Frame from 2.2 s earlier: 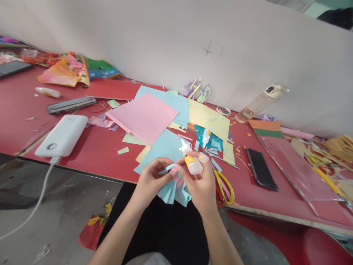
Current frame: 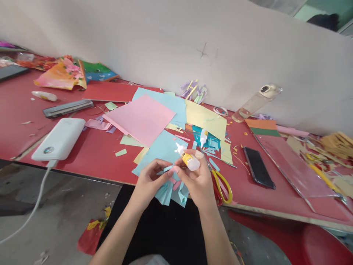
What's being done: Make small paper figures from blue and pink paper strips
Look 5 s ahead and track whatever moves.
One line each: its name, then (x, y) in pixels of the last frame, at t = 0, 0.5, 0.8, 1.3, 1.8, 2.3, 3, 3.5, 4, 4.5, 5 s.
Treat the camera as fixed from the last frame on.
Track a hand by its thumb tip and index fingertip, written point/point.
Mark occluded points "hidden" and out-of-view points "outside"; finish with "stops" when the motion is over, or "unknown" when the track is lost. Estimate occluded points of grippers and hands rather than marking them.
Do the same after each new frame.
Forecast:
blue and pink paper dress figure: (173, 182) (172, 182) (172, 182) (173, 180) (174, 175) (176, 175) stops
white glue bottle with yellow label: (189, 160) (189, 159) (191, 159) (196, 160) (206, 175) (206, 173) (206, 170) (206, 171) (202, 170) (199, 168) (198, 166)
left hand: (174, 169)/(172, 168) (170, 166)/(172, 166) (171, 170)/(171, 165) (174, 171)/(171, 162) (173, 172)/(170, 161) (172, 171)/(169, 172) (170, 168)/(169, 169) (175, 172)/(172, 168) (172, 169)/(170, 170) stops
right hand: (176, 166)/(185, 152) (176, 165)/(185, 152) (176, 165)/(186, 151) (181, 165)/(191, 153) (187, 176)/(207, 174) (189, 174)/(205, 172) (190, 171)/(206, 169) (188, 173)/(205, 170) (186, 173)/(201, 168) (184, 172)/(197, 165) (183, 171)/(195, 161)

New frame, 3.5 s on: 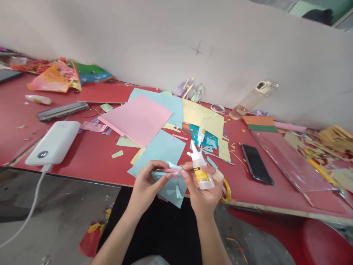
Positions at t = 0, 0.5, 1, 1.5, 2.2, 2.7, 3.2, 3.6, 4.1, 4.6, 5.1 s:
blue and pink paper dress figure: (172, 176) (173, 178) (172, 178) (172, 178) (172, 177) (169, 190) (174, 205) (171, 181) (172, 177) stops
white glue bottle with yellow label: (201, 170) (198, 169) (195, 167) (194, 166) (197, 177) (213, 206) (205, 189) (200, 180) (201, 179) (200, 180) (201, 177)
left hand: (171, 171)/(168, 168) (168, 169)/(167, 170) (166, 168)/(166, 172) (166, 169)/(166, 172) (163, 181)/(168, 182) (165, 167)/(171, 168) (177, 195)/(173, 187) (172, 168)/(166, 171) stops
right hand: (185, 172)/(200, 169) (182, 173)/(197, 168) (180, 171)/(193, 164) (179, 170)/(190, 161) (183, 182)/(193, 174) (199, 210)/(192, 204) unknown

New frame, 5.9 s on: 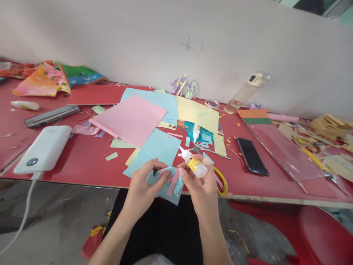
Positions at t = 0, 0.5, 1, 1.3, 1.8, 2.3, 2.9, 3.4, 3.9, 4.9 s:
blue and pink paper dress figure: (168, 180) (167, 181) (166, 182) (165, 181) (161, 176) (154, 162) stops
white glue bottle with yellow label: (194, 164) (192, 164) (189, 164) (189, 164) (190, 159) (184, 160) (181, 168) (178, 193) (180, 194) (179, 198)
left hand: (166, 171)/(166, 171) (166, 171)/(167, 171) (165, 172)/(167, 172) (164, 172)/(167, 172) (160, 165)/(160, 163) (152, 151)/(152, 147) (166, 169)/(167, 163) (159, 189)/(163, 188) (163, 192)/(169, 191) (158, 180)/(158, 188)
right hand: (181, 168)/(192, 159) (179, 170)/(188, 159) (176, 171)/(184, 159) (175, 170)/(183, 159) (186, 169)/(184, 163) (181, 166)/(181, 172) (181, 172)/(171, 178) (175, 198)/(178, 184) (187, 194)/(184, 188) (181, 194)/(178, 201)

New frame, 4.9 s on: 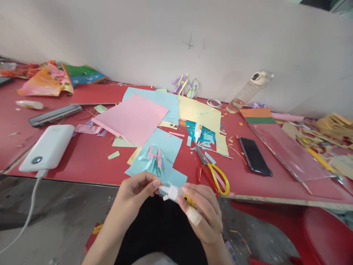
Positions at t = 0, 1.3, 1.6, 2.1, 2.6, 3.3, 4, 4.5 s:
white glue bottle with yellow label: (181, 197) (183, 189) (180, 194) (180, 193) (183, 189) (183, 195) stops
left hand: (160, 178)/(160, 187) (155, 188)/(162, 194) (154, 194)/(160, 204) (156, 182)/(162, 187) (161, 183)/(167, 180) (159, 188)/(164, 192) (159, 191)/(166, 193) (157, 186)/(159, 191)
right hand: (183, 193)/(179, 200) (185, 189)/(182, 183) (181, 197)/(178, 187) (179, 203)/(175, 186) (184, 197)/(177, 181) (191, 198)/(178, 190) (190, 188)/(176, 194) (185, 195)/(176, 190)

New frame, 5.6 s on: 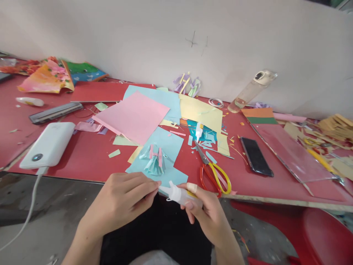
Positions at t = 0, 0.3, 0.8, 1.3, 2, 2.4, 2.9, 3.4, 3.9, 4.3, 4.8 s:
blue and pink paper dress figure: (156, 159) (156, 159) (156, 159) (156, 159) (156, 159) (155, 158) (157, 162) (165, 166) (167, 166) (177, 174) (189, 166)
white glue bottle with yellow label: (181, 197) (180, 200) (180, 200) (193, 155) (191, 147) stops
left hand: (153, 186)/(159, 191) (152, 189)/(155, 201) (154, 187)/(161, 190) (137, 163)/(141, 162) (132, 148)/(129, 165) (138, 145)/(141, 146) (144, 148)/(141, 156) (141, 150)/(142, 148) (145, 153)/(150, 157) (144, 151)/(148, 170) (148, 152)/(152, 160)
right hand: (184, 198)/(174, 189) (184, 195)/(174, 199) (185, 196)/(177, 205) (186, 160)/(191, 152) (201, 160)/(213, 149) (164, 161)/(159, 155) (173, 160)/(164, 158) (180, 165)/(175, 159) (181, 165)/(178, 157) (184, 164)/(184, 159) (185, 164)/(179, 162)

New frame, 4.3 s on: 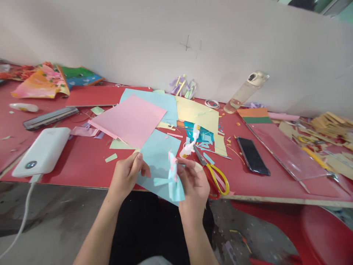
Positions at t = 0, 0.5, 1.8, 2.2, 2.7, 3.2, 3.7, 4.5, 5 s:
blue and pink paper dress figure: (173, 177) (186, 168) (185, 168) (183, 170) (174, 176) (157, 174) (152, 172) (150, 175) (149, 176)
left hand: (141, 155)/(145, 174) (145, 155)/(149, 164) (142, 155)/(135, 171) (150, 160)/(149, 167) (153, 164)/(151, 169) (150, 162)/(151, 170) (150, 159)/(145, 175) (157, 161)/(154, 173) (154, 159)/(150, 170)
right hand: (181, 167)/(181, 162) (183, 166)/(177, 164) (178, 168)/(178, 166) (178, 167)/(180, 162) (178, 167)/(180, 165) (168, 173)/(161, 167) (158, 177)/(162, 165) (158, 177)/(161, 166) (157, 177)/(158, 175)

